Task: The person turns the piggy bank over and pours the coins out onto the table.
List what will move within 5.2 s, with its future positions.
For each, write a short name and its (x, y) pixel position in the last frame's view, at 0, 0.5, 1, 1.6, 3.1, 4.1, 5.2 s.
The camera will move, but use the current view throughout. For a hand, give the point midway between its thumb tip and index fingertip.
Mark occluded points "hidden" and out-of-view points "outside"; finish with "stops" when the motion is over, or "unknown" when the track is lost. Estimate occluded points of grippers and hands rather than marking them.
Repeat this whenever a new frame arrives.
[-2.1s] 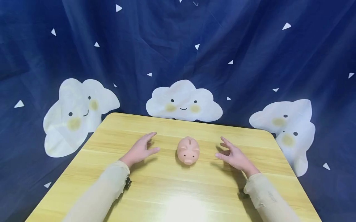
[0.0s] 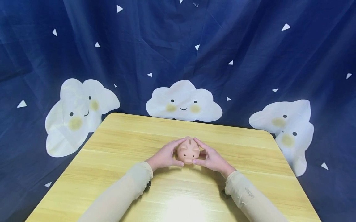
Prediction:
left hand: (184, 152) (186, 153) (187, 151) (186, 144) (186, 145) (183, 141) (183, 136)
right hand: (193, 150) (191, 151) (192, 149) (192, 147) (191, 143) (191, 143) (189, 148)

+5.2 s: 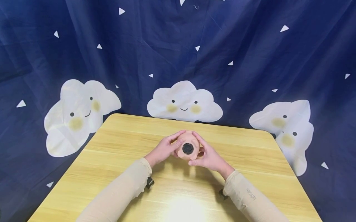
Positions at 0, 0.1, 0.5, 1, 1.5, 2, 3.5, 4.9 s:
left hand: (183, 136) (184, 136) (187, 143) (187, 142) (185, 142) (183, 143) (188, 146) (191, 149)

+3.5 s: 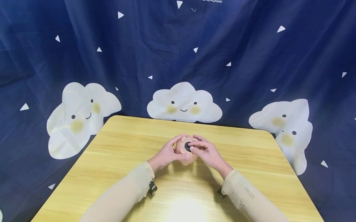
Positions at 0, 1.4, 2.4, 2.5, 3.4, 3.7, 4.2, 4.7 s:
pink piggy bank: (186, 150) (186, 150) (188, 149) (188, 149) (186, 152) (187, 152) (186, 163) (187, 162)
round black plug: (189, 146) (191, 149) (193, 148) (193, 148) (191, 151) (192, 152) (190, 161) (189, 159)
left hand: (187, 146) (190, 150) (192, 150) (192, 150) (189, 151) (191, 152) (189, 158) (188, 157)
right hand: (189, 148) (192, 151) (194, 151) (194, 151) (192, 154) (193, 154) (192, 161) (189, 157)

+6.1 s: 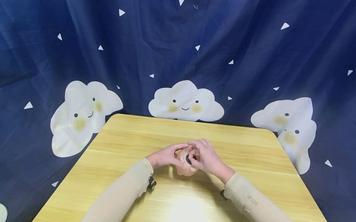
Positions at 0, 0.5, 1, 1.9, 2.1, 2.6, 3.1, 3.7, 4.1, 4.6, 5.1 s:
pink piggy bank: (187, 161) (188, 161) (186, 160) (186, 159) (185, 157) (184, 144) (185, 144) (187, 145) (187, 147) (187, 145) (186, 143)
round black plug: (190, 158) (190, 159) (226, 148) (241, 156) stops
left hand: (189, 157) (189, 156) (186, 155) (186, 155) (185, 153) (183, 140) (184, 140) (186, 141) (186, 142) (185, 140) (182, 139)
right hand: (189, 152) (191, 152) (229, 142) (244, 145) (235, 144) (208, 142) (197, 138) (195, 143) (196, 144) (195, 141) (194, 140)

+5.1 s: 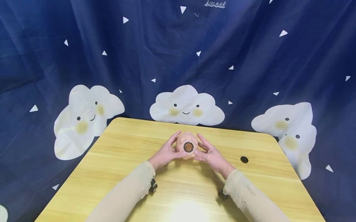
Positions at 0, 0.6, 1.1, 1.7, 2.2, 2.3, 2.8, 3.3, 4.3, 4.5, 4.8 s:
left hand: (183, 142) (184, 147) (183, 140) (183, 141) (184, 143) (184, 144) (183, 148) (185, 149) (183, 147) (183, 147) (182, 141)
right hand: (195, 143) (197, 142) (194, 142) (194, 144) (190, 144) (190, 145) stops

